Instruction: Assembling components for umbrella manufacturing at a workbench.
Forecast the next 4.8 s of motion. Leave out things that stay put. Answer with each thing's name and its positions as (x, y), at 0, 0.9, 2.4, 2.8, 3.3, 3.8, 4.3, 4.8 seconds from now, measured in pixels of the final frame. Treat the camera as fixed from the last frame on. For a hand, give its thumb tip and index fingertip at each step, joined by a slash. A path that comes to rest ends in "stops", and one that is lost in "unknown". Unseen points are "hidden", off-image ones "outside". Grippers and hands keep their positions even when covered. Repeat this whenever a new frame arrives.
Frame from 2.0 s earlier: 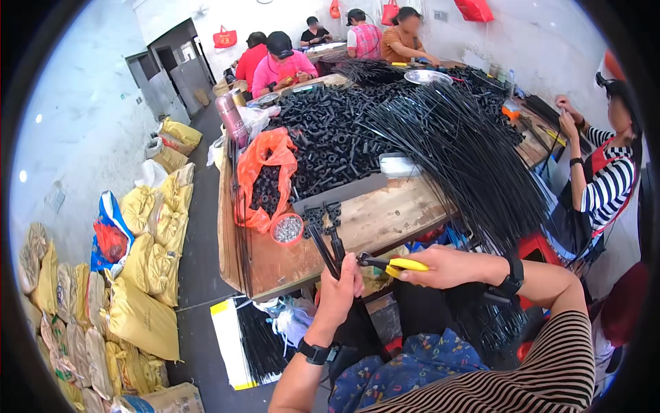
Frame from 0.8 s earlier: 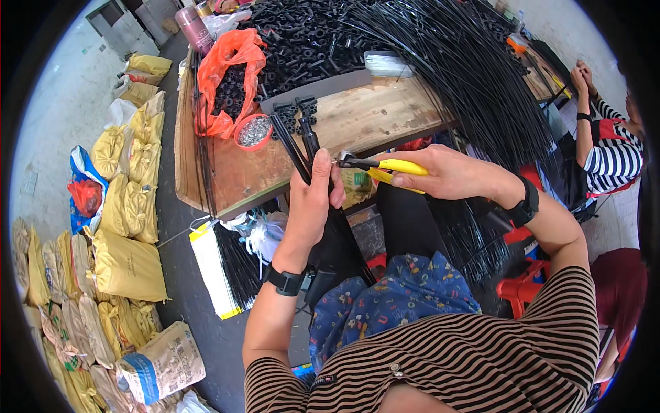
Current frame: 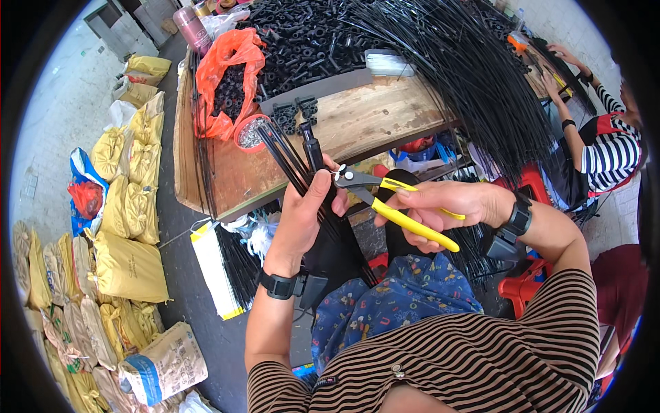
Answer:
yellow-handled pliers: (386, 197) (381, 172) (360, 198) (366, 202) (361, 172) (360, 205) (358, 178) (358, 203)
bundle of black umbrella ribs: (326, 212) (328, 208) (313, 207) (316, 206) (320, 209) stops
left hand: (321, 169)/(334, 168) (327, 158)/(336, 178) (281, 153)/(315, 171) (296, 148)/(323, 168) (286, 146)/(311, 165) (283, 150)/(323, 167) (282, 151)/(317, 165) (288, 150)/(324, 169)
right hand: (399, 189)/(381, 226) (395, 188)/(378, 164) (380, 241)/(386, 222) (387, 246)/(391, 235) (401, 191)/(387, 150) (380, 247)/(380, 245) (388, 199)/(376, 155) (379, 237)/(377, 237)

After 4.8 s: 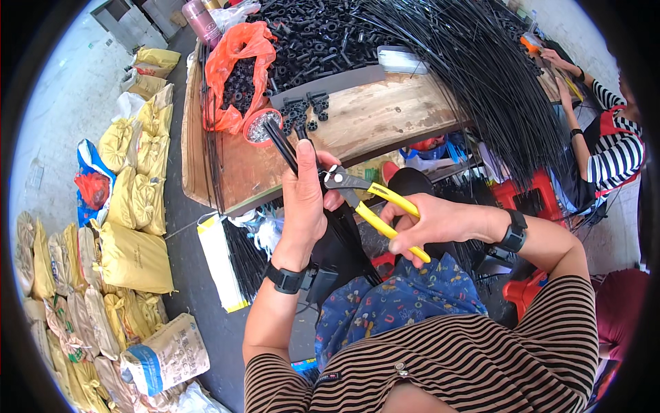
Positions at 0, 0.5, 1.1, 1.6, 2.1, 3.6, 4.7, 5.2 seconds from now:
yellow-handled pliers: (369, 201) (372, 181) (373, 204) (373, 205) (363, 208) (251, 121) (278, 107) (323, 115)
bundle of black umbrella ribs: (327, 210) (324, 210) (327, 210) (326, 210) (322, 210) (298, 213) (296, 214) (317, 210)
left hand: (301, 145)/(336, 165) (291, 147)/(327, 163) (299, 146)/(340, 166) (300, 148)/(340, 171) (293, 148)/(331, 171) (262, 160)/(291, 174) (258, 163)/(290, 173) (287, 154)/(307, 151)
right hand: (390, 236)/(387, 236) (405, 192)/(391, 175) (401, 201)/(379, 239) (407, 194)/(377, 239) (390, 204)/(366, 245) (277, 127)/(277, 115) (285, 140)/(286, 137) (320, 148)/(325, 130)

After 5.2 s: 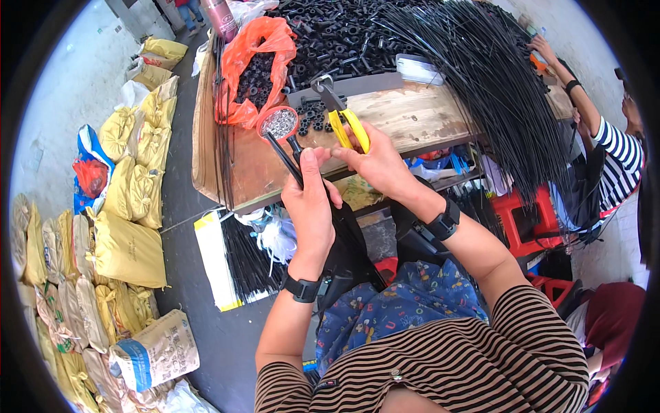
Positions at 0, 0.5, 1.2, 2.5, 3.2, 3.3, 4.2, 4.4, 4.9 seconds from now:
yellow-handled pliers: (341, 117) (359, 119) (362, 125) (366, 128) (357, 131) (355, 130) (386, 179) (384, 175) (382, 183)
bundle of black umbrella ribs: (332, 212) (343, 211) (345, 211) (345, 209) (347, 209) (345, 209) (343, 212) stops
left hand: (306, 152)/(324, 152) (315, 145)/(340, 150) (318, 143)/(341, 157) (318, 144)/(340, 157) (322, 141)/(351, 158) (320, 142)/(350, 159) (316, 143)/(345, 166) (316, 144)/(341, 166) (307, 146)/(338, 170)
right hand: (337, 149)/(342, 132) (345, 156)/(344, 147) (349, 165)/(350, 158) (350, 166)/(348, 159) (354, 158)/(353, 143) (363, 156)/(358, 151) (398, 185)/(401, 200) (393, 188)/(407, 196) (390, 192)/(396, 202)

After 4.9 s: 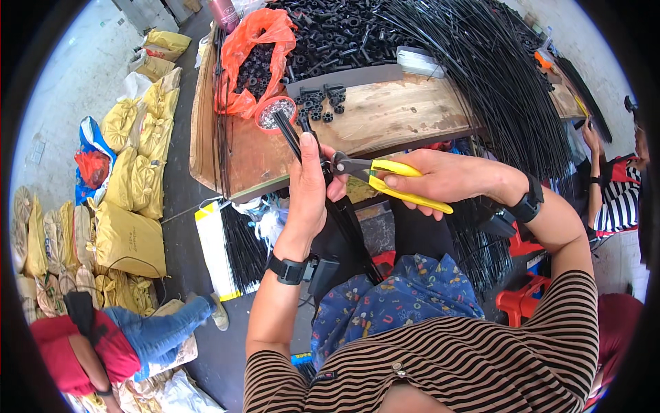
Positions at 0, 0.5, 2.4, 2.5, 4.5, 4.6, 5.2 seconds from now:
yellow-handled pliers: (379, 174) (385, 157) (423, 102) stops
bundle of black umbrella ribs: (333, 203) (339, 201) (370, 195) (367, 194) (404, 159) (405, 158) (400, 156)
left hand: (302, 135)/(334, 160) (303, 131)/(342, 150) (343, 91)/(352, 94) (337, 93)/(346, 93) (302, 110)/(300, 108) (304, 115)/(303, 112) (317, 113)/(306, 107)
right hand: (386, 184)/(392, 193) (395, 172)/(405, 179) (349, 220)/(377, 215) (344, 224)/(377, 218) (419, 65)/(410, 82) (420, 65)/(410, 81) (408, 63)/(397, 77)

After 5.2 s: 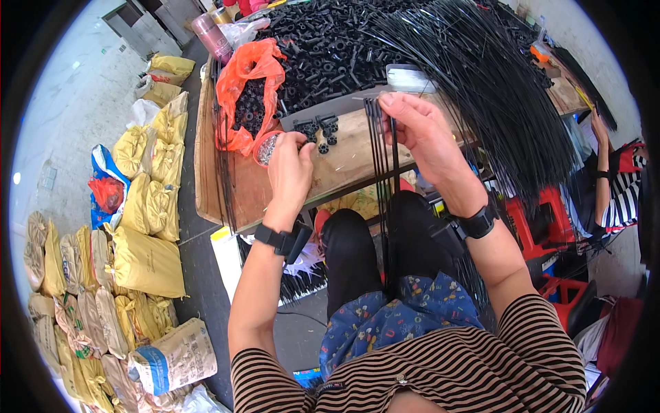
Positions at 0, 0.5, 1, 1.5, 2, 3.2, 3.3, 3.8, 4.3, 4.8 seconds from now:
bundle of black umbrella ribs: (386, 191) (360, 210) (362, 207) (363, 207) (362, 205) (363, 210) (362, 210) (361, 207) (360, 214) (353, 216)
small black plastic notch cap: (308, 140) (307, 114) (323, 118) (324, 124) (328, 123) (329, 123) (327, 125) (324, 123) (320, 122) (307, 126)
left hand: (312, 145)/(301, 140) (316, 124)/(311, 104) (320, 131)/(326, 104) (317, 131)/(324, 111) (319, 133)/(323, 112) (319, 131)/(324, 116) (316, 133)/(323, 116) (308, 132)/(317, 113) (325, 126)/(321, 111) (315, 134)/(307, 114)
right hand: (386, 96)/(378, 111) (335, 136)/(328, 139) (332, 145)/(328, 147) (333, 145)/(331, 150) (333, 144)/(329, 146) (337, 149)/(332, 149) (339, 154)/(333, 153) (336, 155)/(343, 159) (321, 155)/(333, 160) (325, 158)/(330, 165)

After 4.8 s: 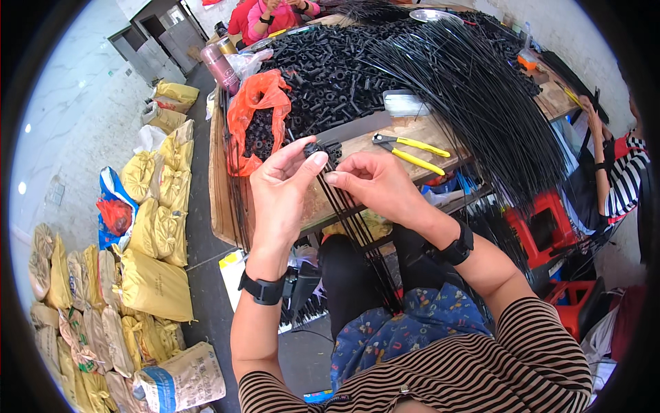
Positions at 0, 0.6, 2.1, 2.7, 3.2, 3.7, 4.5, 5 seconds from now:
yellow-handled pliers: (403, 148) (403, 148) (403, 148) (402, 148) (375, 166) (373, 158) (372, 173) (370, 172)
bundle of black umbrella ribs: (358, 231) (356, 230) (358, 231) (354, 239) (355, 236) (354, 235) (345, 235) (347, 235)
left hand: (321, 158)/(312, 140) (324, 156)/(319, 134) (331, 154)/(318, 138) (324, 161)/(329, 159) (298, 143)/(330, 136) (307, 142)/(331, 136) (304, 146)/(328, 141) (304, 142)/(330, 142)
right hand: (330, 179)/(335, 186) (329, 182)/(343, 190) (341, 146)/(347, 140) (401, 160)/(403, 139) (372, 178)/(367, 164) (381, 158)/(362, 130) (384, 206)/(376, 191) (384, 189)/(370, 169)

